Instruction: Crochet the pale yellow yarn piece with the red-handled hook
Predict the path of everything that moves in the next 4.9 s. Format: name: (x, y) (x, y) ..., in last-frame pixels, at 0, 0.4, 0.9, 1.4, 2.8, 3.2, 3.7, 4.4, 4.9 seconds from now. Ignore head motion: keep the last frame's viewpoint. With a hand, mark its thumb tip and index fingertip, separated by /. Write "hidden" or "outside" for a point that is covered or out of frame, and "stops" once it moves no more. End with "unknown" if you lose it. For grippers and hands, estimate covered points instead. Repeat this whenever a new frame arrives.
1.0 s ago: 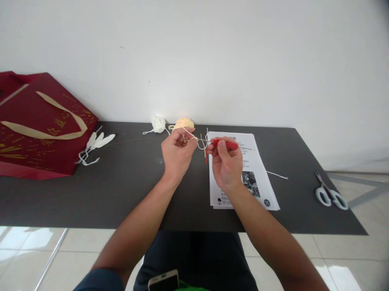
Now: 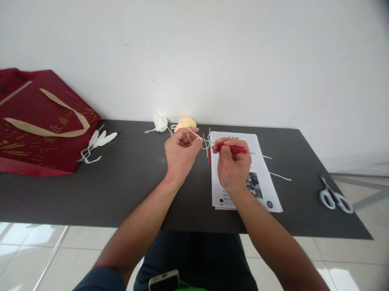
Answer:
red-handled crochet hook: (232, 148) (230, 154) (224, 161) (220, 158) (238, 142) (232, 141) (226, 142) (226, 143) (216, 154)
left hand: (202, 140)/(198, 131) (202, 140)/(198, 131) (197, 138)/(194, 134) (202, 138)/(198, 128) (205, 146)/(207, 134) (207, 144)/(205, 139) (205, 141)/(203, 132) (205, 139)/(201, 126) (202, 136)/(199, 125)
right hand: (223, 145)/(226, 144) (219, 150)/(221, 148) (212, 155)/(210, 152) (207, 155)/(207, 150) (229, 141)/(236, 141) (227, 138)/(230, 140) (223, 137)/(223, 139) (222, 139)/(219, 137) (207, 153)/(208, 144)

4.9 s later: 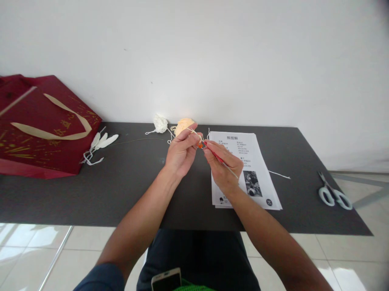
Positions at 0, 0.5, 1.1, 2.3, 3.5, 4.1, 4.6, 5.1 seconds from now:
red-handled crochet hook: (215, 154) (225, 143) (231, 142) (229, 145) (229, 144) (222, 143) (218, 143) (223, 142)
pale yellow crochet piece: (201, 143) (202, 144) (201, 143) (192, 155) (193, 153) (201, 146) (204, 144) (207, 144)
left hand: (200, 136)/(197, 126) (204, 142)/(201, 128) (202, 140)/(200, 126) (199, 155)/(205, 150) (198, 153)/(204, 146) (204, 146)/(204, 142) (207, 146)/(208, 131) (211, 144)/(212, 135)
right hand: (205, 152)/(206, 144) (218, 141)/(221, 140) (222, 140)/(227, 139) (219, 146)/(226, 145) (221, 143)/(227, 144) (219, 140)/(221, 142) (215, 140)/(214, 141) (219, 139)/(219, 140)

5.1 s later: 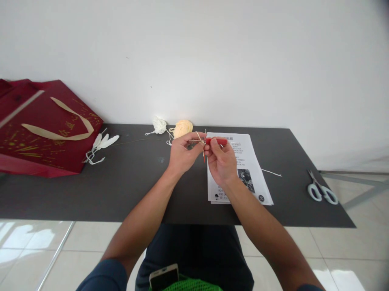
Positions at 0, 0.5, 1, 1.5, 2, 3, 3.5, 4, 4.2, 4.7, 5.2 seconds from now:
red-handled crochet hook: (216, 141) (211, 134) (197, 126) (190, 126) (187, 125) (210, 144) (216, 145) (216, 143) (216, 142) (220, 143) (223, 145)
pale yellow crochet piece: (202, 143) (198, 145) (185, 140) (179, 137) (176, 136) (195, 145) (200, 142) (200, 143) (199, 142) (198, 144) (197, 144)
left hand: (206, 144)/(207, 136) (200, 137)/(198, 138) (186, 131)/(185, 133) (181, 132)/(179, 133) (178, 130)/(176, 131) (200, 141)/(196, 141) (202, 144)/(202, 136) (203, 144)/(199, 136) (202, 143)/(199, 135) (198, 145)/(199, 135) (197, 144)/(197, 135)
right hand: (212, 139)/(213, 140) (200, 150)/(197, 138) (199, 151)/(196, 150) (205, 151)/(203, 145) (219, 138)/(220, 140) (203, 148)/(204, 140) (208, 143)/(209, 142) (210, 141)/(214, 138) (211, 141)/(214, 138) (213, 141)/(218, 140) (215, 143)/(220, 142)

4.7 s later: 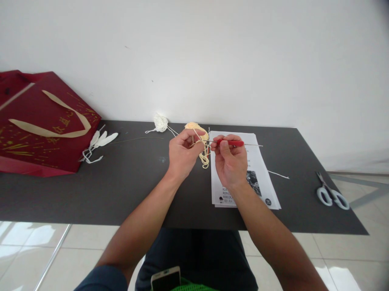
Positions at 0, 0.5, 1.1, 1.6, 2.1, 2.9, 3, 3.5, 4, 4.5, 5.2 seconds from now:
red-handled crochet hook: (229, 143) (233, 146) (233, 149) (230, 155) (221, 164) (214, 160) (215, 158) (227, 143) (226, 150) (233, 143) (227, 141)
pale yellow crochet piece: (204, 144) (203, 144) (203, 145) (203, 145) (200, 144) (195, 143) (196, 143) (201, 147) (201, 146) (200, 148) (203, 142)
left hand: (204, 144)/(205, 134) (202, 143)/(203, 134) (202, 142)/(201, 135) (201, 142)/(201, 136) (201, 138)/(196, 131) (196, 138)/(198, 127) (196, 139)/(198, 127) (203, 146)/(204, 131) (196, 143)/(202, 130) (201, 146)/(205, 135) (204, 141)/(203, 137)
right hand: (222, 141)/(226, 140) (223, 144)/(229, 142) (222, 146)/(228, 146) (218, 151)/(223, 151) (208, 157)/(207, 152) (201, 156)/(200, 150) (203, 154)/(203, 150) (218, 142)/(225, 140) (216, 148)/(221, 146) (223, 142)/(231, 142) (221, 138)/(223, 141)

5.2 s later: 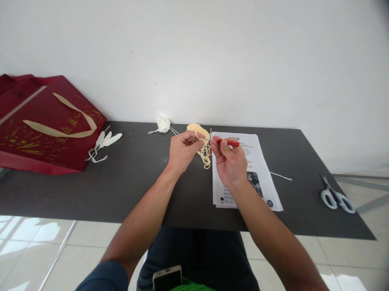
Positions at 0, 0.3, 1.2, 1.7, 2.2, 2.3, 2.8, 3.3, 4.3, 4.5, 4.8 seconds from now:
red-handled crochet hook: (228, 142) (226, 142) (226, 145) (219, 150) (225, 143) (225, 143) (230, 143) (231, 144) (230, 141) (227, 142) (223, 143)
pale yellow crochet piece: (204, 143) (204, 143) (207, 144) (204, 143) (203, 142) (203, 143) (203, 145) (199, 147) (197, 151) (203, 145) (206, 142)
left hand: (206, 142)/(204, 138) (205, 142)/(204, 131) (208, 143)/(207, 134) (205, 137)/(200, 127) (205, 140)/(204, 129) (206, 141)/(205, 129) (206, 144)/(206, 131) (202, 145)/(204, 134) (201, 151)/(203, 148) (205, 143)/(205, 139) (208, 143)/(208, 133)
right hand: (222, 139)/(224, 141) (221, 138)/(222, 141) (218, 140)/(217, 139) (211, 146)/(210, 140) (216, 143)/(220, 141) (217, 142)/(222, 140) (218, 142)/(224, 141) (219, 143)/(225, 142) (221, 144)/(226, 142) (222, 139)/(224, 141) (219, 140)/(221, 141)

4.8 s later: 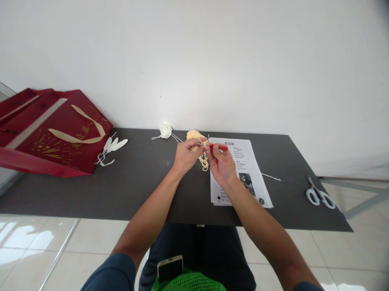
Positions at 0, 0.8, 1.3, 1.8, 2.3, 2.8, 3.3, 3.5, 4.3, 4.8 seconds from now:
red-handled crochet hook: (218, 147) (216, 148) (218, 147) (223, 148) (226, 149) (225, 153) (216, 163) (216, 162) (222, 152) (229, 148)
left hand: (206, 148)/(206, 139) (206, 147)/(203, 133) (205, 148)/(203, 136) (204, 148)/(202, 135) (203, 147)/(200, 135) (201, 145)/(198, 136) (202, 145)/(196, 136) (201, 143)/(199, 134) (200, 148)/(200, 135) (202, 152)/(204, 141)
right hand: (215, 145)/(217, 146) (211, 146)/(212, 145) (214, 145)/(214, 146) (216, 145)/(219, 146) (218, 146)/(222, 147) (215, 150)/(220, 149) (206, 158)/(205, 153) (206, 156)/(205, 153) (213, 151)/(219, 149) (220, 147)/(227, 147)

